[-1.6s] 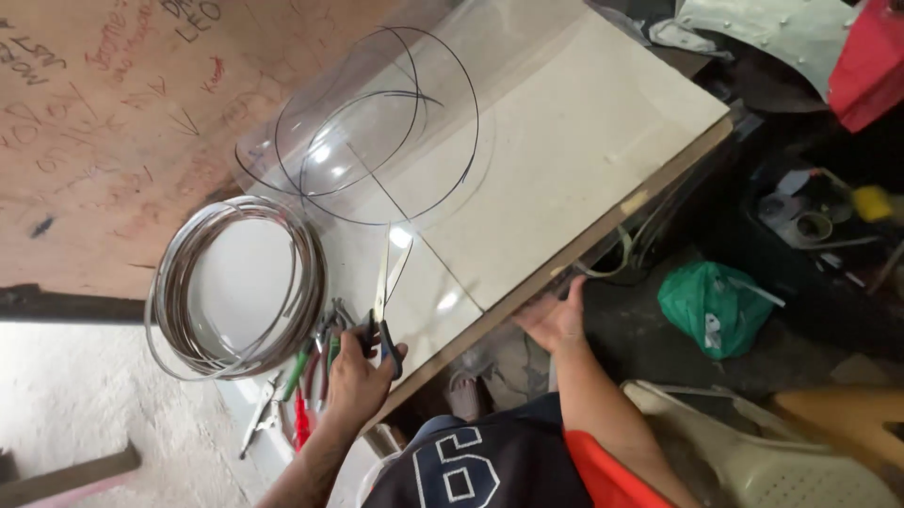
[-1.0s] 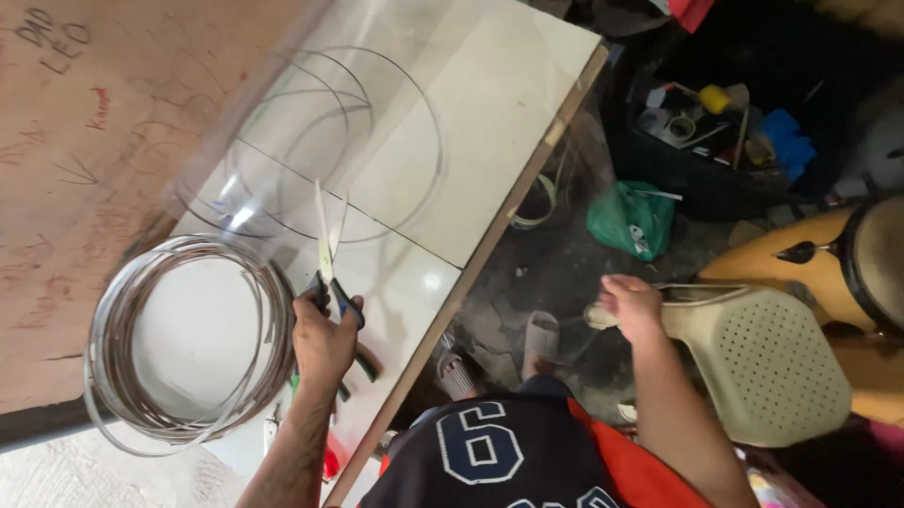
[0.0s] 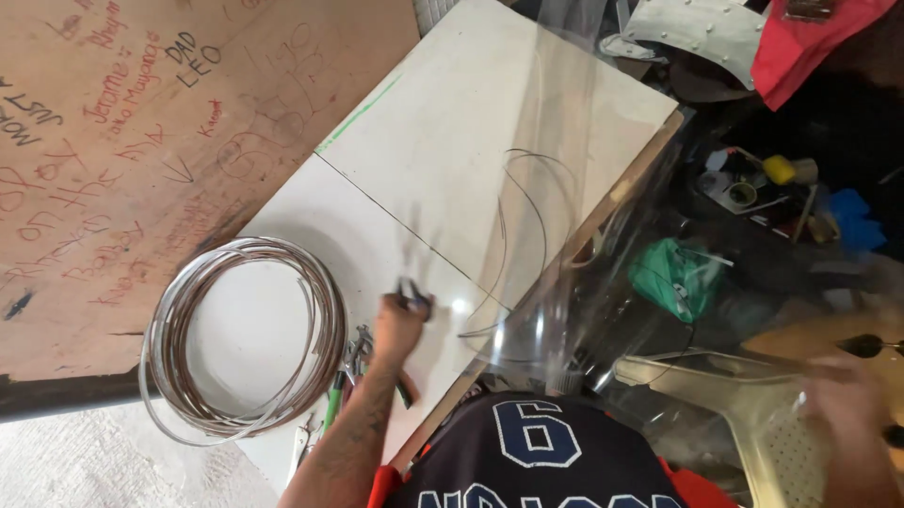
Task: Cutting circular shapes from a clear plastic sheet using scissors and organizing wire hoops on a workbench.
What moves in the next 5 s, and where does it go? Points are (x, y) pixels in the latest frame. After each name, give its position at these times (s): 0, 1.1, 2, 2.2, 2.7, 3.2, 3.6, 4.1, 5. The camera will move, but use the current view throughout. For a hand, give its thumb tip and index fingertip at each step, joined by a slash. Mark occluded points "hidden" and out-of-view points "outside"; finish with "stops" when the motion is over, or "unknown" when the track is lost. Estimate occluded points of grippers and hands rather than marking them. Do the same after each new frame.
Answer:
black-handled scissors: (410, 282) (484, 311) (448, 289) (425, 317) (415, 292) (419, 314) (344, 266) (372, 321) (297, 272)
clear plastic sheet with drawn circles: (593, 268) (614, 265) (583, 264) (563, 260) (581, 217) (587, 189) (571, 182) (537, 205) (521, 216)
left hand: (429, 299)/(409, 302) (507, 345)/(479, 336) (479, 316)/(444, 313) (454, 316)/(453, 333) (462, 309)/(445, 320) (460, 287)/(457, 307) (415, 252)/(378, 276) (417, 322)/(389, 337) (332, 281)/(293, 293)
right hand: (813, 377)/(816, 361) (675, 321)/(677, 323) (504, 315)/(505, 281) (493, 315)/(496, 284) (499, 316)/(491, 299) (519, 313)/(505, 320) (531, 280)/(522, 266) (548, 193)/(550, 163) (538, 329)/(520, 284)

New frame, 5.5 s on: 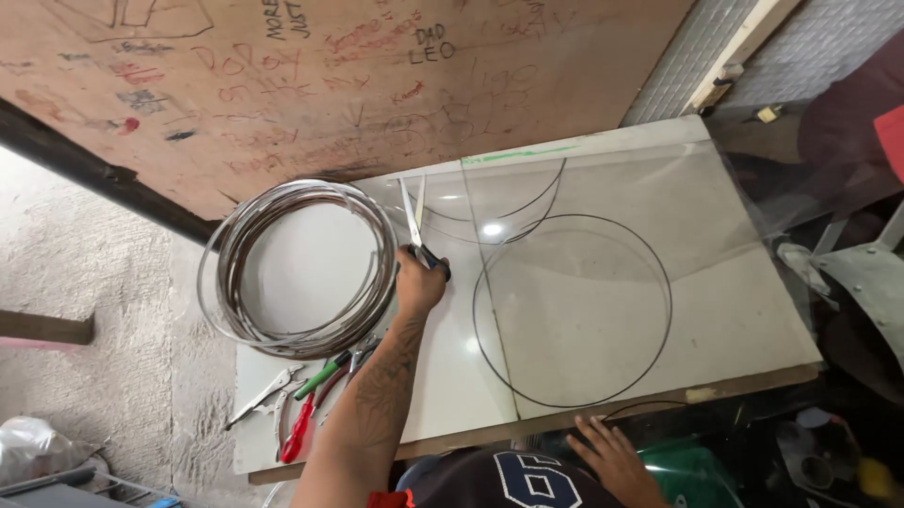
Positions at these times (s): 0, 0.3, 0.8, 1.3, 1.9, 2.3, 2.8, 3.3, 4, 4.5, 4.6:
black-handled scissors: (417, 237) (435, 215) (437, 315) (464, 354) (449, 363) (424, 321) (427, 403) (426, 445) (459, 430) stops
clear plastic sheet with drawn circles: (593, 353) (596, 350) (565, 295) (566, 319) (564, 334) (566, 353) (566, 360) (568, 353) (566, 342) stops
left hand: (442, 259)/(413, 251) (463, 256)/(435, 235) (454, 347)/(427, 330) (456, 393)/(446, 365) (443, 406)/(429, 368) (422, 358)/(401, 323) (420, 453)/(395, 420) (416, 497)/(398, 492) (455, 475)/(433, 467) stops
right hand: (577, 469)/(565, 433) (580, 452)/(576, 415) (610, 401)/(606, 393) (596, 369)/(604, 334) (593, 412)/(606, 357) (590, 396)/(622, 387) (566, 379)/(612, 353) (572, 352)/(614, 323) (568, 353)/(614, 319) stops

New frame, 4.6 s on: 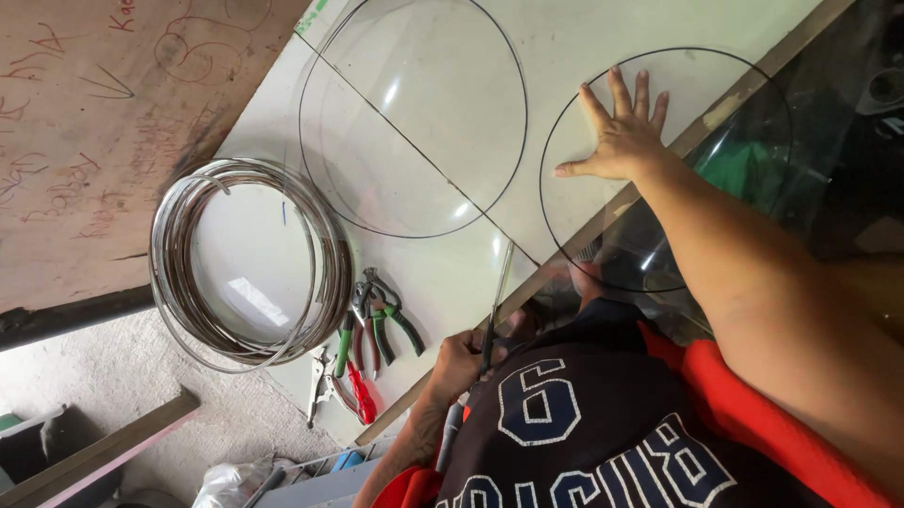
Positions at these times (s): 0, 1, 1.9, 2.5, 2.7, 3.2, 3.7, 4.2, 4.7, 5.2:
black-handled scissors: (494, 309) (491, 321) (494, 316) (496, 320) (497, 319) (498, 310) (498, 298) (501, 283) (506, 262) (507, 251)
left hand: (505, 352)/(485, 353) (500, 367)/(473, 365) (502, 362)/(481, 357) (504, 363)/(478, 370) (505, 363)/(477, 371) (508, 354)/(484, 360) (506, 339)/(486, 347) (510, 322)/(492, 330) (515, 301)/(495, 318) (521, 289)/(498, 307)

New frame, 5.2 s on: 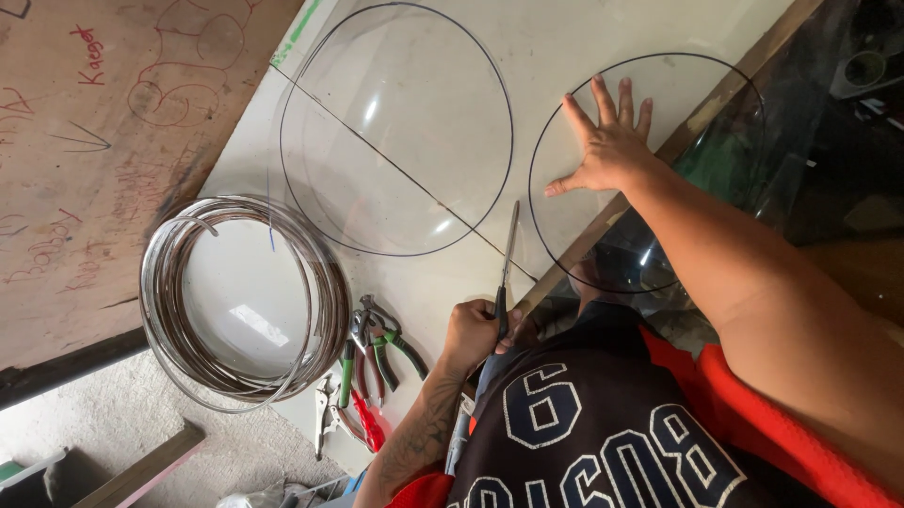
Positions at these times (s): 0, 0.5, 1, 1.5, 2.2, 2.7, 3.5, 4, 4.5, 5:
black-handled scissors: (504, 274) (509, 258) (512, 249) (512, 246) (516, 229) (518, 213) (493, 303) (461, 316) (421, 262) (385, 233)
left hand: (521, 311)/(500, 332) (527, 295)/(506, 326) (534, 280)/(514, 307) (534, 278)/(522, 297) (537, 263)/(523, 280) (540, 239)/(528, 258) (507, 340)/(487, 352) (500, 344)/(481, 351) (478, 263)/(469, 278) (445, 219)/(434, 235)
right hand: (547, 198)/(568, 97) (548, 197)/(567, 96) (547, 197)/(568, 96) (547, 197)/(569, 96) (548, 197)/(569, 97) (548, 197)/(568, 98) (552, 196)/(573, 94) (560, 191)/(579, 99) (585, 189)/(572, 119) (589, 183)/(576, 117)

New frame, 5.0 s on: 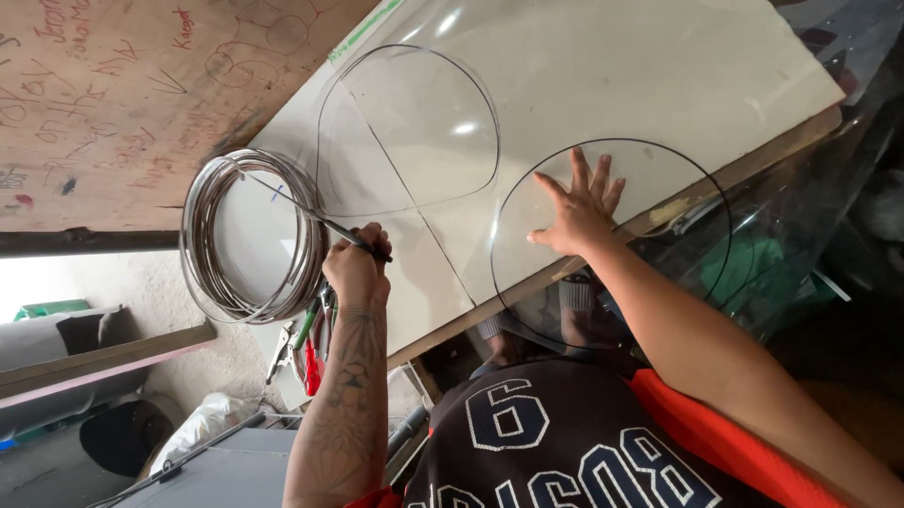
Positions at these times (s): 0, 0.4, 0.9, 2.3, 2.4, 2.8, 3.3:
black-handled scissors: (325, 222) (354, 257) (360, 300) (379, 234) (316, 212) (235, 161) (99, 195)
clear plastic sheet with drawn circles: (516, 198) (514, 199) (510, 196) (464, 174) (467, 175) (466, 175) (452, 161)
left hand: (379, 226)/(365, 236) (394, 270)/(381, 277) (392, 332)/(380, 331) (402, 265)/(372, 257) (352, 240)/(318, 241) (270, 179)/(250, 188) (192, 197)/(179, 211)
right hand: (531, 236)/(541, 176) (532, 240)/(542, 179) (522, 237)/(546, 192) (459, 256)/(465, 204) (463, 259)/(470, 206) (476, 258)/(481, 207) (474, 262)/(481, 208)

